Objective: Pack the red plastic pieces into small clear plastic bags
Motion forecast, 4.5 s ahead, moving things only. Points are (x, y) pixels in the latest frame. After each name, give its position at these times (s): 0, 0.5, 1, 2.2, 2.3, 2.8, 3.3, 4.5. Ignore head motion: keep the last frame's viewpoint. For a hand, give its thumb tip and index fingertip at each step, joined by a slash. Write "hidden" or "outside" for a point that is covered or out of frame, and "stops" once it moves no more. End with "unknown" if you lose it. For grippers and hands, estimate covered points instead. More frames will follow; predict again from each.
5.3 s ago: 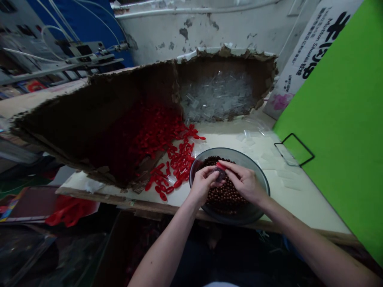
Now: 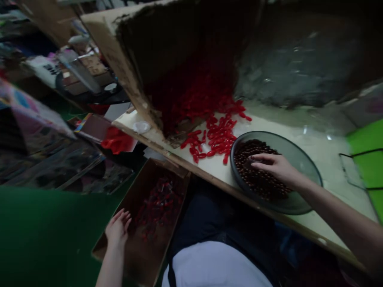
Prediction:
small clear plastic container: hidden (277, 157) (289, 153) (283, 150) (284, 150) (286, 153) (276, 148) (277, 156)
red plastic cap: (277, 162) (277, 162) (277, 162) (277, 162) (277, 162) (277, 162) (279, 154) (288, 148)
left hand: (126, 214)/(124, 210) (262, 161)/(259, 148) (290, 159)/(286, 147) (284, 158)/(280, 145) (284, 159)/(282, 146) (289, 161)/(284, 149) (279, 148)/(272, 146) (284, 152)/(280, 151)
right hand: (253, 165)/(249, 160) (286, 153)/(273, 148) (307, 154)/(296, 147) (305, 153)/(297, 152) (309, 146)/(302, 146) (306, 139)/(290, 137) (273, 158)/(278, 162) (293, 158)/(282, 146)

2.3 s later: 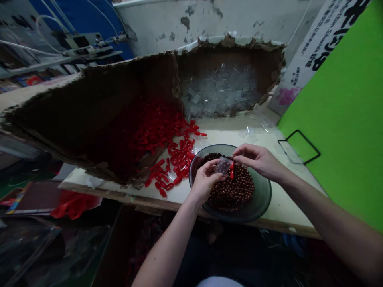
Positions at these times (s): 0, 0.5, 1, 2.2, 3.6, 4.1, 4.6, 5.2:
small clear plastic container: (223, 166) (224, 169) (216, 166) (219, 173) (232, 194) (229, 190) (228, 198) (162, 214)
red plastic cap: (232, 171) (232, 171) (231, 163) (222, 166) (239, 190) (237, 185) (236, 195) (166, 204)
left hand: (225, 175)/(222, 161) (226, 177)/(223, 164) (216, 167)/(214, 165) (221, 169)/(222, 166) (234, 179)/(236, 192) (229, 174)/(233, 188) (227, 183)/(231, 196) (165, 212)/(162, 203)
right hand: (235, 159)/(234, 158) (234, 152)/(226, 150) (229, 167)/(234, 169) (229, 172)/(220, 163) (228, 162)/(209, 164) (246, 155)/(222, 155) (243, 162)/(217, 163) (256, 167)/(256, 157)

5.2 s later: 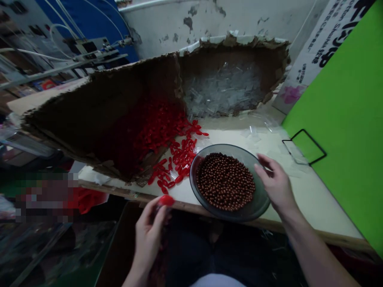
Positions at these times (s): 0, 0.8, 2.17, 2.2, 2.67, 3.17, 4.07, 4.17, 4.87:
handful of red plastic caps: (183, 158) (183, 158) (183, 158) (183, 158) (178, 162) (177, 152) (224, 158) (222, 163) (225, 164)
left hand: (165, 208)/(163, 199) (206, 175)/(200, 164) (174, 177)/(166, 165) (171, 179)/(163, 165) (167, 177)/(168, 160) unknown
right hand: (255, 166)/(256, 156) (261, 185)/(263, 173) (235, 166)/(240, 145) (223, 166)/(224, 145) (194, 172)/(185, 151) (179, 160)/(176, 149) unknown

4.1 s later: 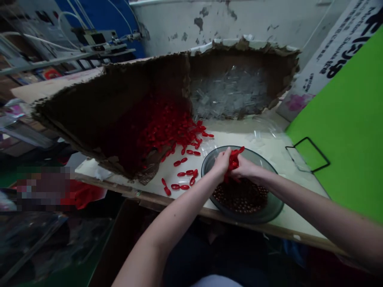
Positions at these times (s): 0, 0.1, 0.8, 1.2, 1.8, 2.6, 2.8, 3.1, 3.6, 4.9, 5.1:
handful of red plastic caps: (233, 161) (231, 166) (236, 168) stops
small clear plastic container: hidden hidden hidden hidden hidden (239, 192) (245, 183) (244, 177) (239, 175) (242, 178) (248, 183)
left hand: (231, 148)/(234, 154) (230, 150)/(234, 156) (184, 185)/(181, 176) (180, 174)/(180, 172) (234, 185)/(233, 176) (223, 179)/(231, 172) (224, 175)/(230, 167) (237, 185)/(242, 171) (242, 184)/(242, 172) (246, 190)/(245, 176) (252, 193)/(251, 179)

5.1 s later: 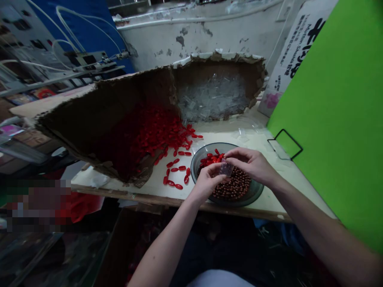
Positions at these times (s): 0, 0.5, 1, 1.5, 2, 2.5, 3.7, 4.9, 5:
small clear plastic container: (226, 169) (224, 164) (228, 164) (226, 163) (221, 158) (215, 158) (209, 157) (215, 161) (215, 161)
left hand: (229, 176)/(229, 166) (227, 174)/(226, 163) (232, 172)/(230, 161) (218, 167)/(226, 159) (215, 154)/(223, 156) (210, 153)/(217, 154) (210, 155)/(210, 153) (219, 161)/(221, 159) (219, 160)/(221, 160)
right hand: (229, 159)/(226, 157) (235, 158)/(227, 154) (235, 159)/(230, 151) (232, 156)/(228, 153) (225, 154)/(221, 152) (224, 167)/(221, 164) (215, 164)/(215, 158) (223, 158)/(221, 156) (222, 158)/(221, 156)

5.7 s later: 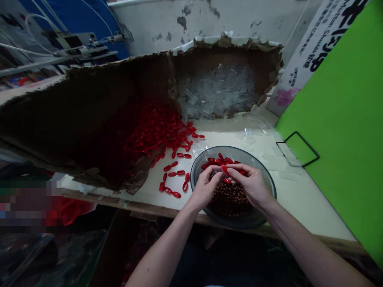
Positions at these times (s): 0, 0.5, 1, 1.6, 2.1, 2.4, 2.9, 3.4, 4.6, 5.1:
small clear plastic container: (219, 174) (219, 175) (235, 194) (235, 201) (237, 203) (238, 217) (225, 201) (229, 207) (157, 212) hidden
red plastic cap: (225, 170) (225, 169) (247, 192) (245, 200) (249, 203) (250, 218) (235, 188) (243, 198) (163, 203) (114, 254)
left hand: (223, 172)/(225, 170) (226, 173)/(227, 172) (244, 191)/(243, 196) (247, 198)/(243, 204) (251, 204)/(248, 208) (252, 219)/(250, 223) (232, 190)/(232, 193) (235, 198)/(230, 197) (176, 210)/(173, 207) (124, 250)/(118, 259)
right hand: (229, 170)/(226, 166) (231, 170)/(225, 168) (237, 153)/(212, 162) (240, 160)/(221, 167) (237, 160)/(218, 168) (233, 174)/(214, 181) (253, 167)/(238, 159) (244, 211)/(232, 186) (292, 166)/(288, 160) (288, 174)/(286, 168)

